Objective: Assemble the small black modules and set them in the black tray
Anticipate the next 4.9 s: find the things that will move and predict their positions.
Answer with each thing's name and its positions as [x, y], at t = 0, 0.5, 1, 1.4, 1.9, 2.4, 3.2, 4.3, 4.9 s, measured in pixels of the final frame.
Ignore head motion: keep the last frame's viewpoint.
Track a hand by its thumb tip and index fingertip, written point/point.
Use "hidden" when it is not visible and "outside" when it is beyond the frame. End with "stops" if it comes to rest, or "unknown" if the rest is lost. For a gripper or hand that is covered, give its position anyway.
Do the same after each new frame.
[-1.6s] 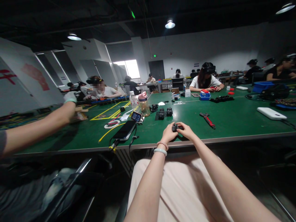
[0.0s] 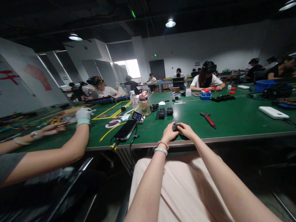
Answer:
small black module: [175, 127] [175, 127] [175, 127] [175, 127] [175, 127] [175, 128] [175, 121] [173, 115] [173, 115]
left hand: [177, 132]/[175, 122] [177, 132]/[176, 122] [177, 132]/[176, 122] [178, 132]/[175, 122] [177, 132]/[176, 122] [177, 132]/[175, 122] [178, 127]/[176, 118] [175, 120]/[173, 114] [176, 118]/[174, 113]
right hand: [179, 127]/[176, 125] [179, 127]/[176, 125] [180, 130]/[177, 124] [180, 131]/[177, 125] [179, 130]/[177, 125] [179, 129]/[176, 125] [178, 122]/[176, 120] [174, 115]/[173, 115] [175, 115]/[174, 114]

